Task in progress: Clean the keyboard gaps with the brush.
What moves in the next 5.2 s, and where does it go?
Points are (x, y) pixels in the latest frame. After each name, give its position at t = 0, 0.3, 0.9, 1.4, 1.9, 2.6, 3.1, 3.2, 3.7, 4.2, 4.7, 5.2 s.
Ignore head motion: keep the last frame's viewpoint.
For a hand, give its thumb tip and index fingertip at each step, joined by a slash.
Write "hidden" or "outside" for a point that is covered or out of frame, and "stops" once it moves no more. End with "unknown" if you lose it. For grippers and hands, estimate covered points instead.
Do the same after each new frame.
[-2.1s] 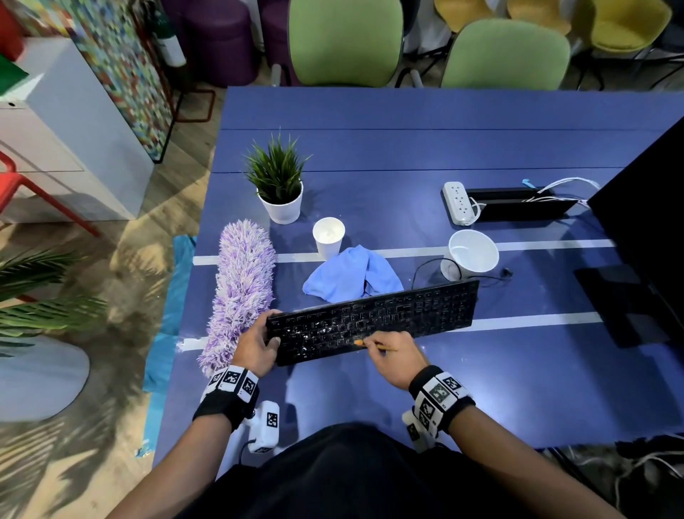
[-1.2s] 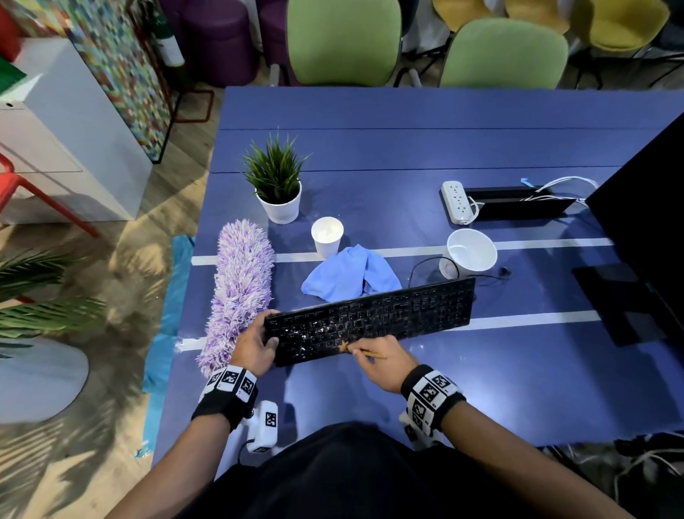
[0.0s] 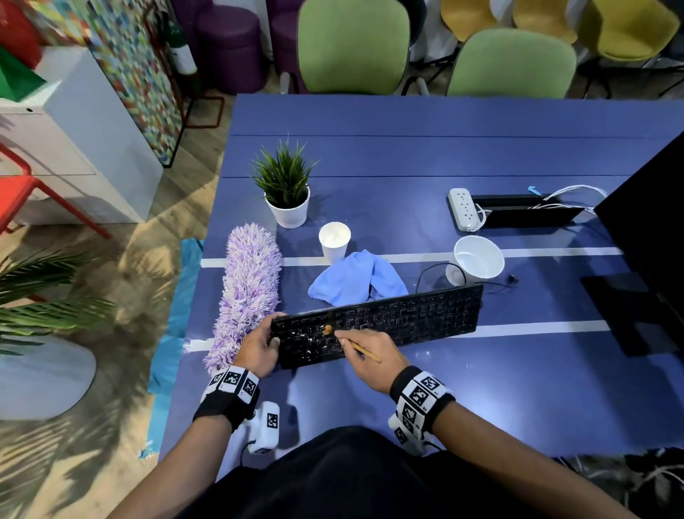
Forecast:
small wooden-handled brush: (353, 344) (338, 355) (327, 364) (329, 361) (337, 356) (326, 348) (308, 353) (312, 348) (322, 353) (326, 352) (340, 343) (336, 355)
right hand: (345, 341)/(335, 336) (332, 348)/(322, 344) (320, 359)/(312, 360) (320, 356)/(314, 353) (332, 352)/(324, 351) (318, 345)/(310, 341) (300, 349)/(294, 344) (307, 346)/(307, 348) (317, 349)/(313, 351) (319, 347)/(313, 345) (333, 340)/(327, 335) (332, 352)/(324, 346)

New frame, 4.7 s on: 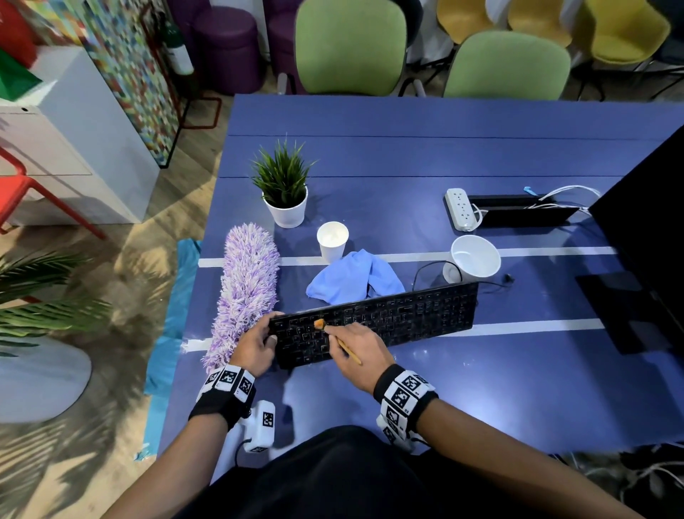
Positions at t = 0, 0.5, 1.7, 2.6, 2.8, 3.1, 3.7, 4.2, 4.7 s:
small wooden-handled brush: (339, 341) (334, 353) (315, 368) (317, 359) (313, 351) (309, 351) (377, 327) (377, 326) (349, 331)
right hand: (332, 339)/(325, 334) (330, 351)/(323, 344) (310, 364)/(301, 359) (310, 355)/(301, 346) (307, 349)/(298, 338) (303, 349)/(293, 338) (371, 323)/(367, 317) (370, 321)/(364, 312) (344, 331)/(335, 319)

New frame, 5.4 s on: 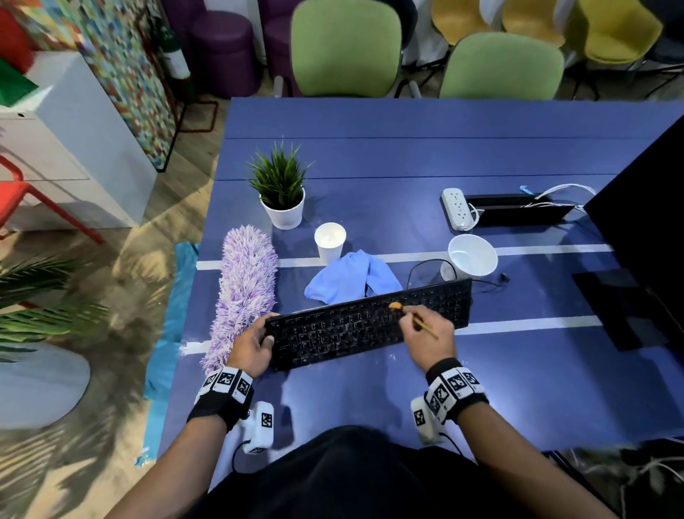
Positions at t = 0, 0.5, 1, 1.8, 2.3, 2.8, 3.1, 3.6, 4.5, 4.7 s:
small wooden-handled brush: (415, 319) (375, 330) (336, 335) (399, 330) (344, 346) (359, 336) (351, 338) (342, 338) (309, 362) (342, 347)
right hand: (405, 315)/(400, 311) (368, 326)/(360, 319) (330, 334)/(320, 326) (393, 325)/(385, 318) (336, 344)/(328, 338) (352, 333)/(344, 329) (346, 335)/(336, 331) (336, 335)/(325, 329) (301, 358)/(295, 353) (339, 344)/(324, 334)

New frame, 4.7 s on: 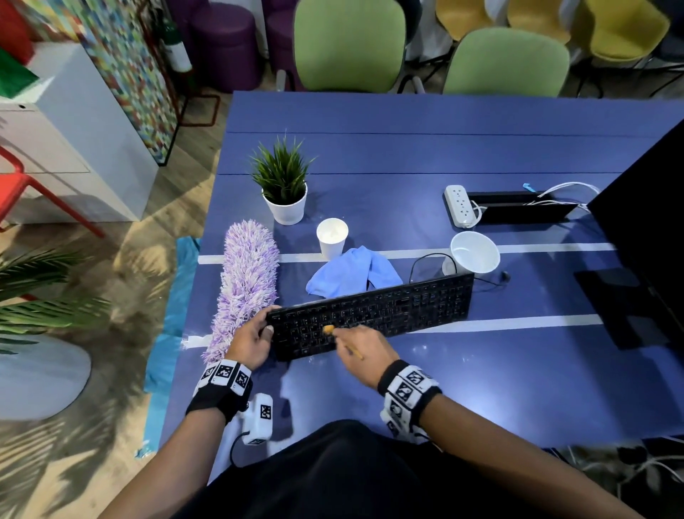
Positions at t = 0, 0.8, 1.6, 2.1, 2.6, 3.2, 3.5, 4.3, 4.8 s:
small wooden-handled brush: (343, 342) (431, 320) (415, 334) (422, 328) (426, 330) (430, 315) (426, 317) (422, 330) (398, 339)
right hand: (340, 339)/(326, 329) (427, 318)/(416, 312) (409, 329)/(401, 323) (419, 323)/(411, 319) (421, 324)/(412, 322) (423, 311)/(415, 303) (420, 311)/(412, 308) (416, 323)/(409, 316) (392, 333)/(382, 329)

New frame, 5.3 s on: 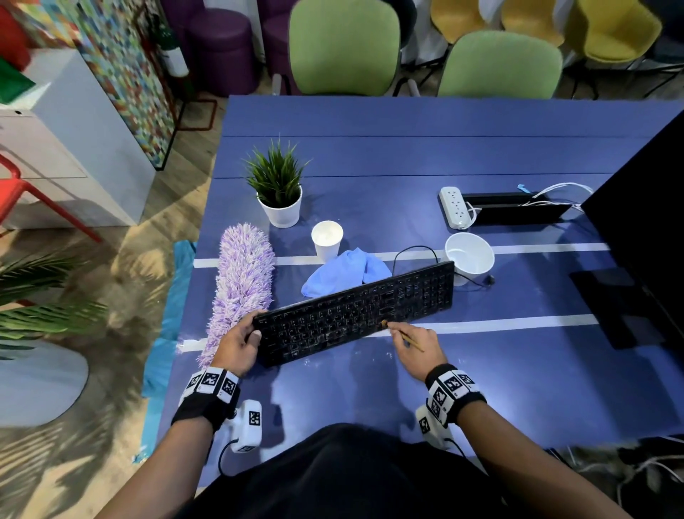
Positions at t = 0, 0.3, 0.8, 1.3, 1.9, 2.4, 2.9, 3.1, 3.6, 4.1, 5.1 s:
small wooden-handled brush: (402, 336) (397, 336) (392, 334) (377, 336) (370, 340) (347, 351) (335, 353) (328, 357) (375, 337) (306, 364) (311, 370)
right hand: (396, 332)/(387, 327) (389, 332)/(380, 326) (384, 327)/(375, 320) (368, 332)/(359, 327) (359, 336)/(350, 331) (336, 347)/(326, 340) (328, 349)/(316, 346) (322, 353)/(310, 350) (369, 334)/(360, 331) (301, 359)/(289, 355) (306, 366)/(301, 368)

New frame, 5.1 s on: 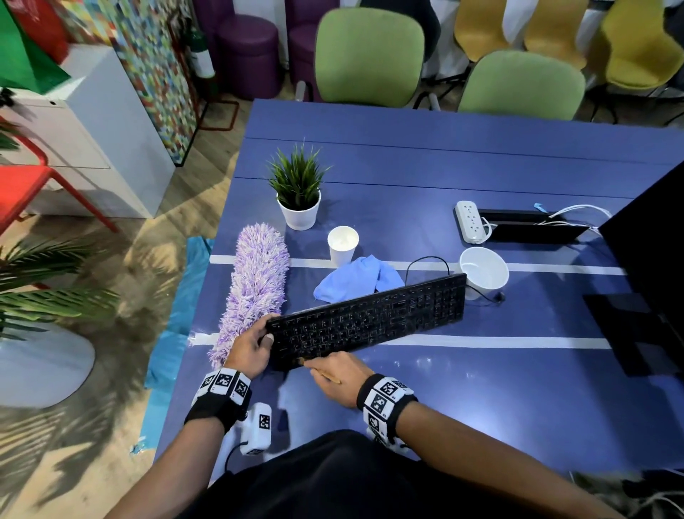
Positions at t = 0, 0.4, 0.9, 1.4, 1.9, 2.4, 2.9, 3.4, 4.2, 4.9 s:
black keyboard: (368, 321) (367, 321) (365, 320) (367, 321) (367, 321) (367, 321) (366, 320) (363, 321) (363, 315) (352, 316)
small wooden-handled brush: (320, 372) (335, 363) (326, 364) (322, 358) (324, 358) (365, 337) (392, 327) (404, 331) (408, 326) (480, 345)
left hand: (272, 335)/(279, 316) (273, 334)/(283, 315) (269, 336)/(283, 317) (271, 336)/(285, 313) (272, 337)/(280, 318) (272, 336)/(278, 317) (269, 337)/(278, 315) (265, 338)/(273, 317) (265, 331)/(271, 311) (258, 320)/(268, 305)
right hand: (315, 368)/(310, 370) (330, 359)/(320, 356) (316, 357)/(305, 348) (314, 353)/(303, 345) (319, 353)/(308, 345) (360, 333)/(354, 336) (386, 324)/(376, 324) (398, 327)/(388, 323) (400, 320)/(393, 314) (474, 344)/(473, 334)

